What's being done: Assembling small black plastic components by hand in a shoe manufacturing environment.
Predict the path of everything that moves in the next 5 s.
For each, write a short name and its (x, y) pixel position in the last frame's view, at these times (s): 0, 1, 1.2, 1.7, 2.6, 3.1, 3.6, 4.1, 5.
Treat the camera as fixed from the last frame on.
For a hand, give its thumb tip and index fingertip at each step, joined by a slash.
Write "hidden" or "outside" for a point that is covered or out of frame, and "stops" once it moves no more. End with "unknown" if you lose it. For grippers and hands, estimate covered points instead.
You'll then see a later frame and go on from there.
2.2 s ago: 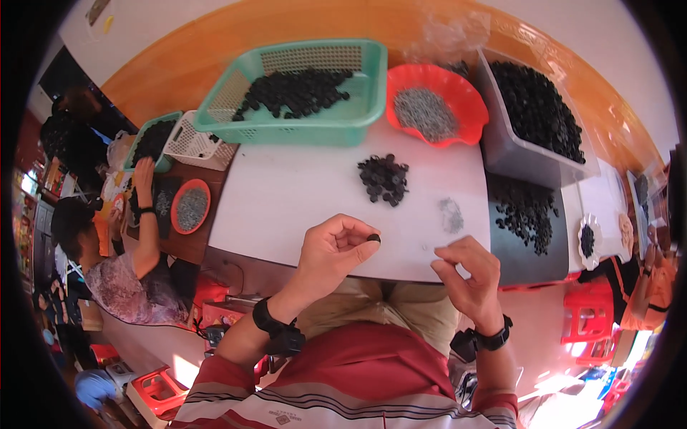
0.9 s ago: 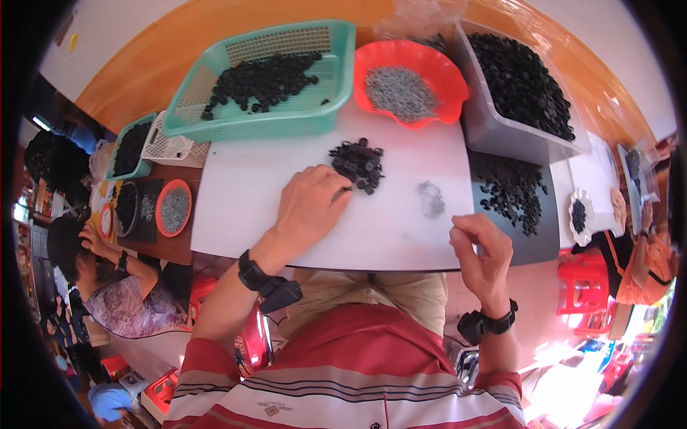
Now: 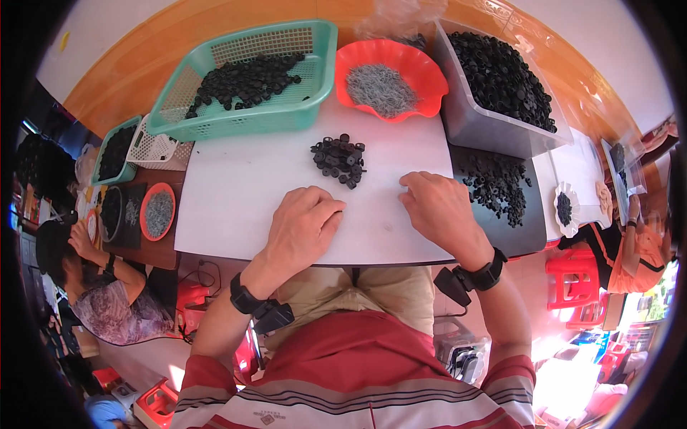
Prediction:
small black plastic disc: hidden (366, 218) (373, 221) (378, 225) (384, 230) (386, 230) (388, 230) (386, 233) (401, 231)
thin grey pin: hidden (375, 218) (380, 219) hidden hidden hidden hidden hidden (393, 227)
left hand: (336, 216)/(339, 209) (353, 218)/(366, 211) (361, 222)/(373, 214) (367, 226)/(379, 219) (368, 228)/(379, 221) (369, 227)/(383, 216) (371, 228)/(385, 220) (370, 228)/(381, 224) (348, 196)/(346, 182)
right hand: (410, 197)/(411, 189) (382, 222)/(380, 212) (384, 225)/(383, 216) (383, 230)/(382, 220) (379, 242)/(380, 214) (383, 240)/(392, 224) (384, 239)/(393, 224) (381, 240)/(390, 224) (394, 237)/(408, 220)

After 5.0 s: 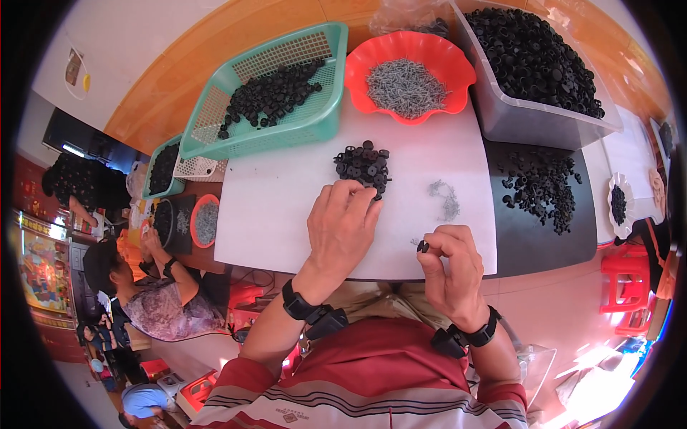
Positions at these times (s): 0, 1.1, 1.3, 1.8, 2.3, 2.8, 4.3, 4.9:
black plastic round cap: hidden (392, 230) (396, 236) (400, 243) (405, 247) (407, 252) (411, 260) (413, 261)
left hand: (375, 206)/(371, 192) (384, 237)/(392, 217) (381, 239)/(393, 221) (381, 241)/(399, 227) (388, 245)/(405, 230) (391, 251)/(406, 240) (400, 262)/(415, 245) (404, 266)/(416, 253)
right hand: (417, 252)/(430, 236) (417, 251)/(428, 233) (414, 253)/(424, 235) (407, 254)/(414, 238) (406, 256)/(413, 240) (407, 261)/(415, 245) (408, 266)/(419, 256) (405, 270)/(415, 261)

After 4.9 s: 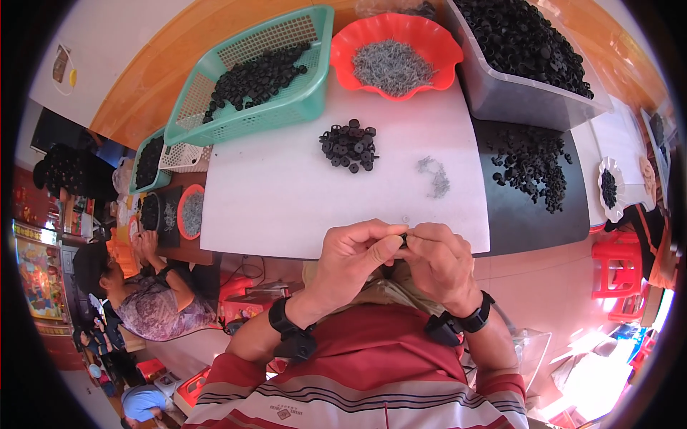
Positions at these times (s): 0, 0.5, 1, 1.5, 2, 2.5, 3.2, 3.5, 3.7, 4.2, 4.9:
black plastic round cap: (404, 240) (358, 214) (290, 148) (298, 166) (300, 174) (279, 147) hidden hidden hidden hidden hidden
thin grey pin: hidden hidden hidden hidden hidden hidden (442, 200) (441, 220) (438, 227) (422, 224) (427, 231)
left hand: (395, 246)/(406, 232) (355, 220)/(358, 205) (293, 159)/(289, 140) (300, 173)/(296, 159) (300, 181)/(299, 167) (280, 153)/(275, 140) (415, 217)/(418, 196) (435, 228)/(438, 211) (433, 233)/(436, 220) (406, 222)/(402, 209) (358, 189)/(353, 180)
right hand: (396, 250)/(406, 240) (436, 221)/(444, 212) (442, 208)/(440, 197) (446, 210)/(437, 203) (442, 208)/(433, 198) (440, 207)/(439, 201) (450, 203)/(448, 199) (449, 221)/(447, 221) (447, 227)/(442, 227) (434, 225)/(431, 221) (434, 234)/(432, 229)

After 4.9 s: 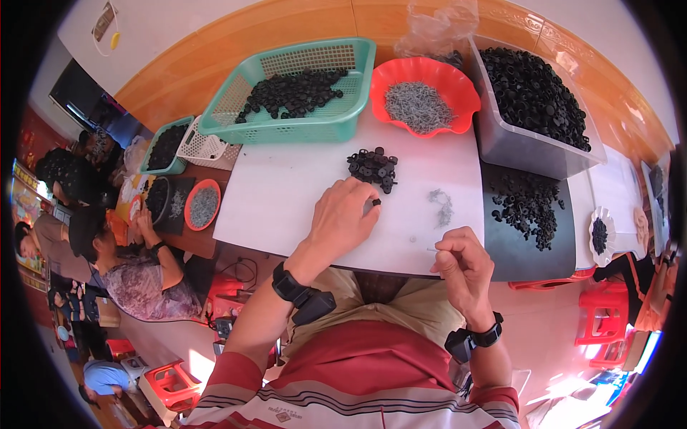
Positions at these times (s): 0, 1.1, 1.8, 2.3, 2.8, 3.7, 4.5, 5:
thin grey pin: (432, 250) (407, 251) hidden hidden hidden (407, 234) stops
small black plastic disc: (376, 202) (401, 244) (405, 252) (412, 244) (410, 235) (413, 239) stops
black plastic round cap: hidden hidden hidden hidden hidden hidden (353, 176) (366, 202)
left hand: (374, 207)/(371, 198) (398, 252)/(397, 232) (402, 260)/(401, 233) (402, 246)/(409, 230) (398, 231)/(406, 224) (360, 164)/(353, 154) (356, 183)/(357, 167) (370, 210)/(368, 199)
right hand: (437, 253)/(436, 248) (414, 254)/(415, 248) (411, 268)/(406, 242) (405, 254)/(408, 231) (406, 242)/(413, 226) (405, 247)/(419, 233) stops

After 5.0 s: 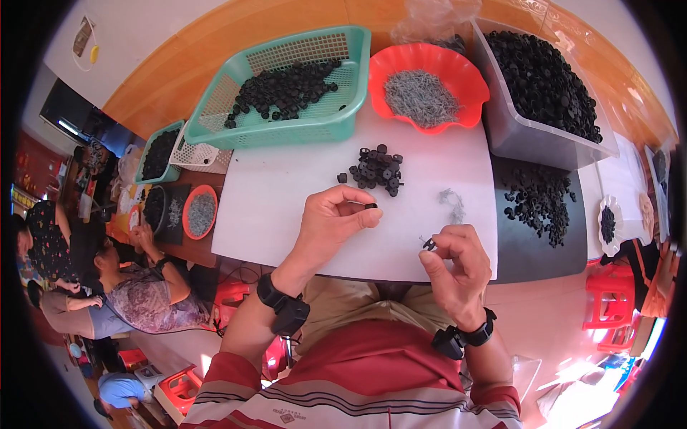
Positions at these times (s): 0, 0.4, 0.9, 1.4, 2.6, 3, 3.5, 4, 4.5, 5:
small black plastic disc: (429, 245) (425, 245) (414, 244) (409, 242) (415, 241) (416, 242) hidden hidden hidden hidden
black plastic round cap: (371, 207) (387, 219) (400, 230) (400, 229) (411, 236) (413, 237) (419, 243) (415, 242) hidden hidden
left hand: (376, 216)/(373, 204) (376, 217)/(382, 211) (387, 229)/(397, 223) (383, 224)/(391, 225) (394, 233)/(403, 230) (399, 234)/(409, 232) (410, 243)/(417, 236) (406, 248)/(411, 240) (274, 106)/(268, 97) (348, 187)/(346, 177)
right hand: (421, 253)/(434, 239) (416, 253)/(431, 238) (406, 252)/(420, 237) (403, 250)/(415, 235) (412, 247)/(419, 233) (413, 248)/(421, 234) (418, 251)/(426, 242) (412, 253)/(419, 247) (452, 230)/(458, 225) (463, 198)/(464, 189)

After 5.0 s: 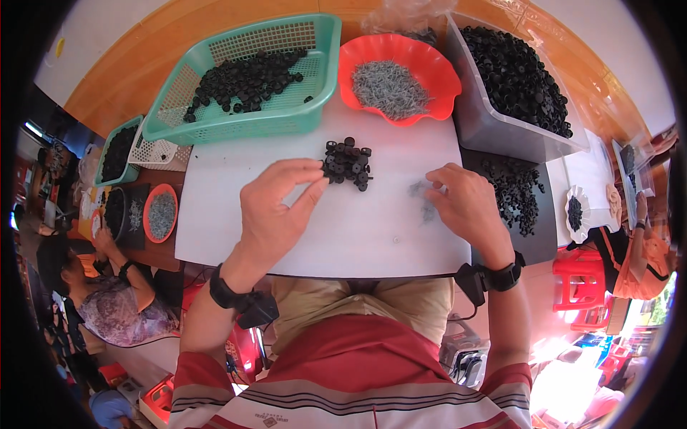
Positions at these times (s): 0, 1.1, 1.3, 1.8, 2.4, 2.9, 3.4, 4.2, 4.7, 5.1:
thin grey pin: hidden (432, 191) (428, 201) (424, 209) (430, 211) (433, 230) (417, 241) (422, 251) (426, 254) (427, 256)
left hand: (316, 182)/(315, 171) (379, 234)/(379, 220) (413, 227)/(409, 207) (417, 217)/(418, 205) (417, 215)/(414, 208) (425, 230)/(425, 221) (409, 243)/(413, 236) (307, 182)/(306, 166) (311, 179)/(313, 168) (306, 186)/(311, 170)
right hand: (434, 191)/(434, 181) (438, 196)/(435, 189) (433, 206)/(429, 199) (431, 218)/(428, 210) (443, 221)/(439, 212) (439, 231)/(433, 222) (424, 245)/(418, 240) (432, 253)/(428, 250) (434, 256)/(430, 251) (436, 259)/(432, 253)

